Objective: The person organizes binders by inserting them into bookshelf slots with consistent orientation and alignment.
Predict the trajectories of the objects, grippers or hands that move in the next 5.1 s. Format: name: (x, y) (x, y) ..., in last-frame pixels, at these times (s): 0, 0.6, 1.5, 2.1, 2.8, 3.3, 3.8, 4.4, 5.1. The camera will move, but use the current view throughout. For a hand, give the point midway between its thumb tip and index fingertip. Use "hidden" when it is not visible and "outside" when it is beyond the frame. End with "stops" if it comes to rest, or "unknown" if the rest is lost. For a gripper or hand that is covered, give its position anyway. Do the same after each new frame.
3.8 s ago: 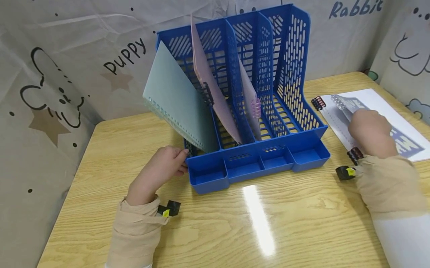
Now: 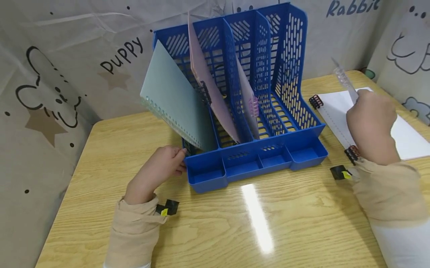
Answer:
purple lettered notebook with clear rings: (351, 89) (365, 72) (314, 68) (267, 66) (253, 87) (244, 98) stops
right hand: (351, 107) (366, 86) (310, 86) (272, 98) (254, 106) (251, 128) (252, 128) (262, 114) (297, 113)

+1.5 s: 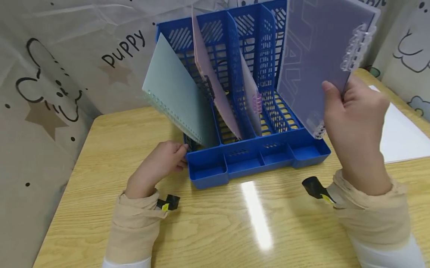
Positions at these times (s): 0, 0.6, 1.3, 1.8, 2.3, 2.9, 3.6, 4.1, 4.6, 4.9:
purple lettered notebook with clear rings: (321, 63) (272, 61) (257, 83) (248, 94) stops
right hand: (317, 82) (277, 94) (258, 102) (254, 125) (255, 125) (265, 111) (302, 110) (327, 122) (327, 130) (327, 132)

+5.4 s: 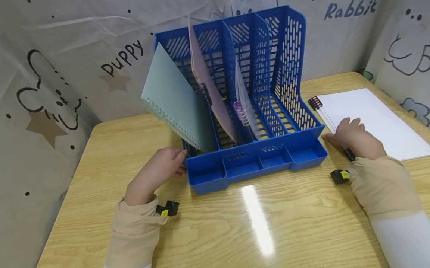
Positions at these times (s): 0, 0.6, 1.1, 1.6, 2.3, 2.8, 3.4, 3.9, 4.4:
white notebook with red rings: (373, 123) (373, 124) (373, 127) (375, 129) (380, 133) (359, 99) (357, 85) (351, 75) (359, 72)
right hand: (329, 129) (332, 130) (327, 140) (331, 139) (340, 132) (355, 123) (363, 105) (359, 94) (365, 91)

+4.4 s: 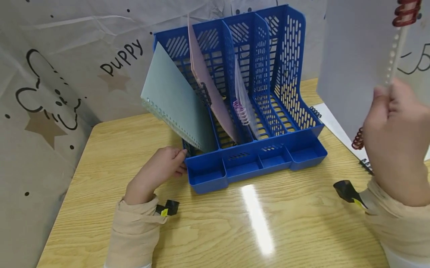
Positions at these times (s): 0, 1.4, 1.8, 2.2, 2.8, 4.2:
white notebook with red rings: (359, 71) (295, 56) (285, 63) (284, 76) (279, 80) (278, 80)
right hand: (365, 90) (302, 81) (294, 86) (289, 103) (288, 123) (332, 142)

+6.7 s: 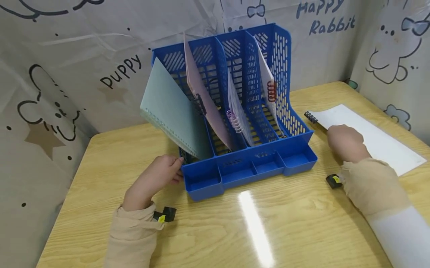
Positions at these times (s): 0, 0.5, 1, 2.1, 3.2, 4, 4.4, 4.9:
white notebook with black rings: (368, 138) (367, 132) (346, 104) (348, 79) (311, 68) (279, 76) (280, 88) (281, 91)
right hand: (326, 140) (337, 132) (343, 115) (348, 93) (315, 82) (284, 87) (282, 99) (286, 116)

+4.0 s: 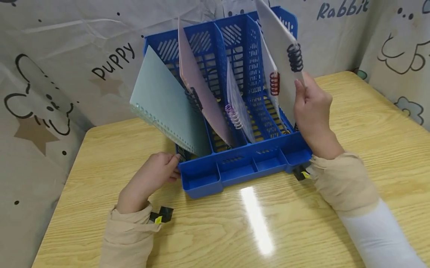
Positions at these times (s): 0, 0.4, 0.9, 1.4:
white notebook with black rings: (284, 67) (284, 80) (285, 84) (282, 87)
right hand: (289, 80) (286, 92) (290, 111) (292, 128)

